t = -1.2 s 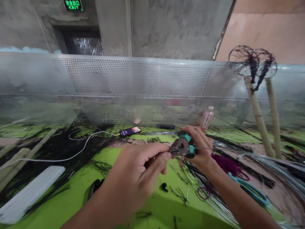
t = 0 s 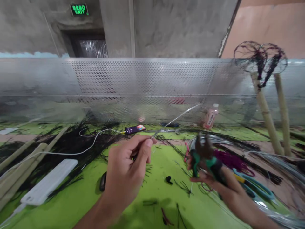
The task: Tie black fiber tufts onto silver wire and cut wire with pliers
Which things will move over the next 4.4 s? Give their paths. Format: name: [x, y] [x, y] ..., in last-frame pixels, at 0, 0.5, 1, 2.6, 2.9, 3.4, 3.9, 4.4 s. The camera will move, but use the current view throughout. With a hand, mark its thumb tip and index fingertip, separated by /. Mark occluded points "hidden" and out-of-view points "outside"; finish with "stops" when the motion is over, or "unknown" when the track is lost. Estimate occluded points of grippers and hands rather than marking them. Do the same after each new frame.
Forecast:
green and black pliers: [207, 161] [172, 143] [165, 129] [171, 151] [168, 147] [185, 131] [190, 144] [192, 151]
silver wire loop: [169, 124] [182, 135] [174, 127] [178, 126] [178, 125] [162, 116] [165, 130] [176, 135]
left hand: [150, 141]/[157, 147] [158, 147]/[161, 144] [148, 134]/[154, 132] [159, 138]/[164, 136] [160, 136]/[162, 134] [228, 223]/[234, 224] unknown
right hand: [200, 172]/[192, 160] [167, 148]/[166, 132] [159, 134]/[158, 117] [166, 161]/[170, 164] [164, 159]/[167, 158] [180, 144]/[179, 144] [184, 154]/[184, 156] [185, 160]/[186, 165]

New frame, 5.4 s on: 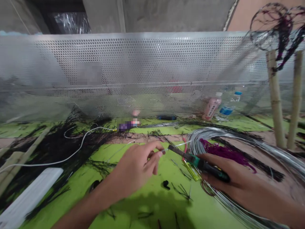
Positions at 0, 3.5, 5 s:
silver wire loop: [176, 146] [166, 139] [160, 137]
left hand: [162, 154]/[166, 159] [152, 150]/[154, 152] [145, 146]/[144, 137]

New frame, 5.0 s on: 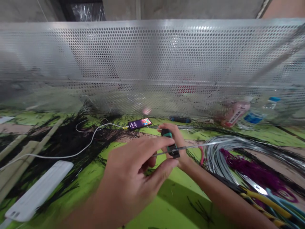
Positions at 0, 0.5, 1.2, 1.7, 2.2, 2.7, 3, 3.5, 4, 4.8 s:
green and black pliers: [170, 143] [170, 143] [173, 144] [173, 144] [178, 144] [180, 149] [181, 149] [181, 156] [191, 167] [192, 165]
silver wire loop: [188, 147] [188, 146] [192, 148] [190, 145] [195, 147] [197, 152] [198, 153] [197, 143] [207, 157] [207, 157]
left hand: [174, 159]/[174, 147] [173, 156]/[173, 145] [174, 155]/[176, 153] [168, 153]/[172, 164] [170, 158]/[178, 162] [175, 162]/[181, 171] [177, 163]/[184, 168] [173, 156]/[179, 163] [178, 176]/[189, 171] [181, 174]/[192, 171]
right hand: [161, 144]/[161, 129] [163, 144]/[163, 132] [166, 146]/[163, 136] [164, 149]/[163, 136] [169, 150]/[167, 134] [170, 155]/[170, 137] [171, 155]/[169, 138] [174, 160]/[168, 148] [180, 168]/[176, 150] [182, 169]/[178, 152]

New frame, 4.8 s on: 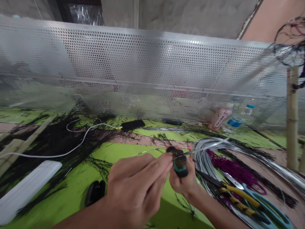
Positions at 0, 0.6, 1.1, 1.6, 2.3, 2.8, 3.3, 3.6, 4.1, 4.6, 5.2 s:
green and black pliers: [179, 162] [178, 162] [180, 164] [175, 154] [173, 154] [171, 150] [182, 165] [183, 168] [184, 174] [190, 170] [190, 185]
silver wire loop: [190, 153] [191, 149] [191, 150] [195, 158] [196, 165] [189, 155] [193, 157] [192, 156] [192, 156] [186, 151] [190, 158]
left hand: [165, 165]/[174, 161] [164, 169]/[177, 157] [162, 167]/[174, 160] [176, 167]/[181, 186] [175, 173]/[177, 197] [171, 165]/[158, 188] [172, 167]/[162, 191] [174, 166]/[159, 190] [172, 170]/[174, 181] [172, 157]/[173, 165] [177, 165]/[180, 175]
right hand: [171, 166]/[167, 151] [169, 167]/[166, 156] [170, 170]/[166, 163] [162, 149]/[161, 140] [162, 149]/[159, 137] [160, 151]/[159, 140] [176, 171]/[169, 155] [177, 172]/[173, 167] [178, 179]/[173, 171] [181, 177]/[177, 162] [185, 193]/[180, 175]

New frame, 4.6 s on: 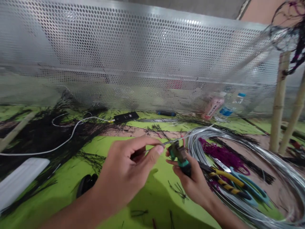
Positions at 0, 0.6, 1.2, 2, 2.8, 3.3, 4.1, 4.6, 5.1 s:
green and black pliers: [181, 159] [181, 173] [182, 179] [180, 175] [176, 170] [173, 175] [172, 191] stops
silver wire loop: [175, 141] [180, 148] [183, 155] [183, 154] [175, 146] [174, 142] [169, 197] [167, 197] [168, 183]
left hand: [161, 148]/[162, 156] [167, 156]/[170, 165] [169, 156]/[169, 169] [164, 158]/[166, 168] [162, 150]/[162, 159] [159, 145]/[159, 150] [150, 202]/[153, 196] [153, 200]/[154, 196] [157, 184]/[160, 186]
right hand: [173, 166]/[169, 152] [176, 180]/[171, 164] [177, 184]/[175, 163] [174, 180]/[169, 166] [176, 180]/[172, 176] [179, 187]/[178, 187] unknown

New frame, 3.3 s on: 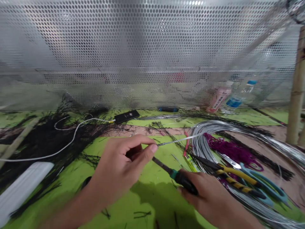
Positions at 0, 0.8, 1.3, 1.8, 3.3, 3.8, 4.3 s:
green and black pliers: [175, 175] [175, 191] stops
silver wire loop: [172, 142] [172, 198] [170, 198] [168, 186] [161, 227] [157, 190] [158, 195]
left hand: [155, 147]/[156, 152] [151, 204]/[154, 197] [155, 201]/[156, 197] [156, 187]/[160, 190] unknown

